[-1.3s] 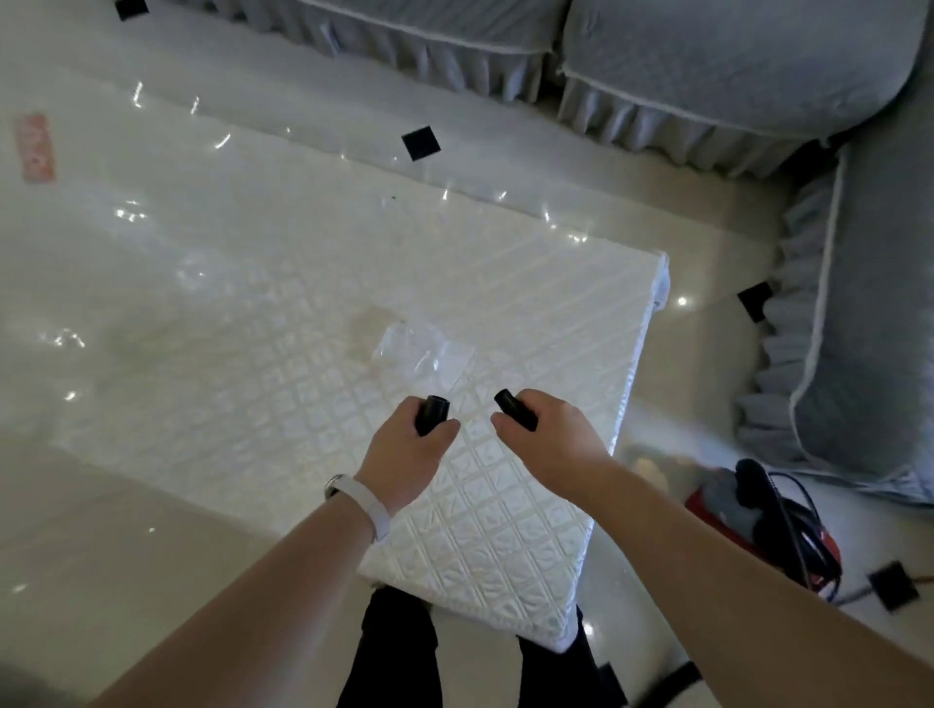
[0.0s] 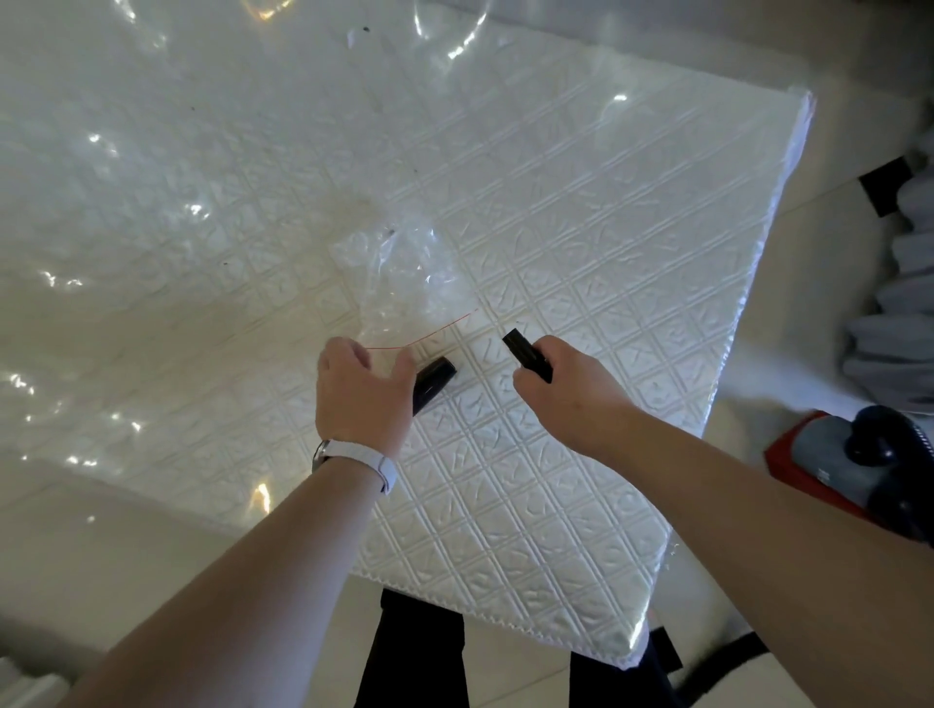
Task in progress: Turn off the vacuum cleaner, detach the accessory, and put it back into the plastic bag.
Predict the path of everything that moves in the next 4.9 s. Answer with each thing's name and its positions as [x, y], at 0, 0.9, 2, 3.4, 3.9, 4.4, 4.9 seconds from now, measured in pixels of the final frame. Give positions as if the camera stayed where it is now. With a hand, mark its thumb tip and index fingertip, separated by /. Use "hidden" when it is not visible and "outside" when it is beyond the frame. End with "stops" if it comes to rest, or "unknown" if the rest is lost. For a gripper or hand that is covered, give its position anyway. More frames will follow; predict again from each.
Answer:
short black vacuum nozzle: [430, 384] [430, 384] [430, 384] [422, 382] [422, 384] [430, 372] [453, 339]
slim black crevice nozzle: [530, 356] [445, 358] [473, 377] [349, 349] [392, 361] [447, 375] [555, 358]
clear plastic zip bag: [407, 286] [424, 304] [421, 356] [347, 338] [349, 356] [451, 381] [447, 350]
left hand: [403, 349]/[370, 363] [402, 350]/[411, 353] [425, 381]/[434, 388] [346, 362]/[357, 363] [389, 372]/[397, 375] [398, 376]/[413, 384] [222, 335]/[276, 297]
right hand: [520, 371]/[530, 383] [443, 372]/[452, 353] [481, 387]/[476, 355] [418, 403]/[433, 389] [400, 396]/[401, 380] [488, 398]/[484, 351] [626, 367]/[613, 367]

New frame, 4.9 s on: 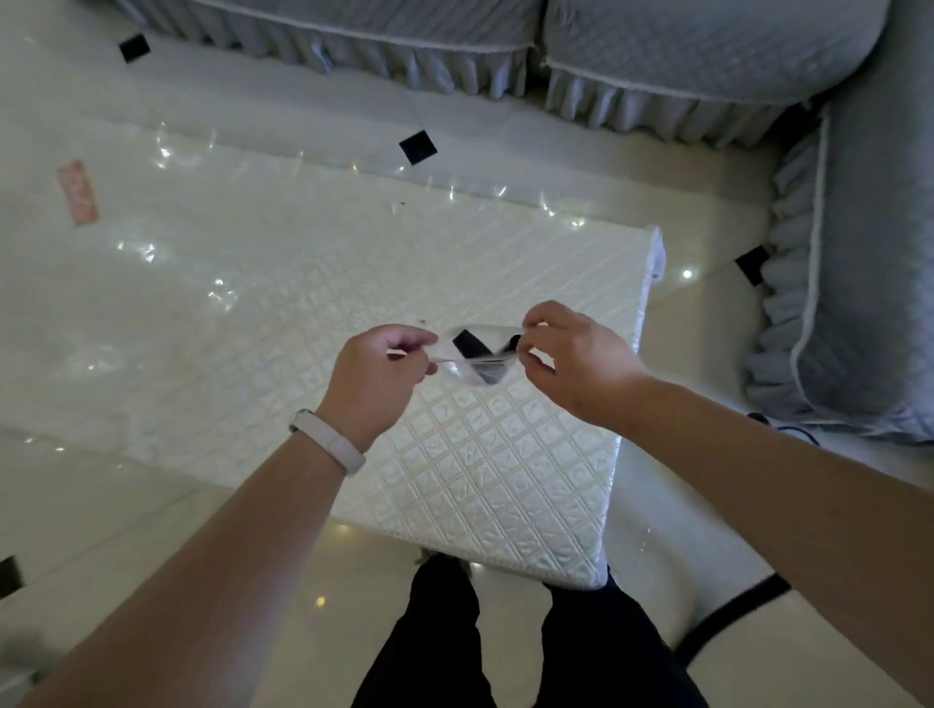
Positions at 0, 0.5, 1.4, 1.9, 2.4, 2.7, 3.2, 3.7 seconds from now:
short black vacuum nozzle: [477, 353] [512, 405] [456, 400] [487, 423] [465, 422] [488, 421] [498, 439] [496, 407]
slim black crevice nozzle: [506, 355] [559, 396] [550, 407] [543, 416] [526, 401] [528, 410] [523, 436] [513, 393]
clear plastic zip bag: [476, 356] [506, 391] [468, 380] [506, 395] [483, 397] [487, 413] [500, 433] [500, 388]
left hand: [418, 352]/[438, 341] [426, 361]/[433, 363] [427, 314]/[443, 329] [442, 308]/[456, 320] [381, 351]/[390, 358] [414, 397]/[421, 405] [455, 405]/[460, 411] [465, 353]/[468, 355]
right hand: [529, 358]/[526, 359] [575, 340]/[564, 340] [461, 325]/[465, 328] [526, 314]/[529, 331] [582, 347]/[583, 365] [561, 385]/[560, 391] [543, 414]/[543, 422] [540, 357]/[536, 363]

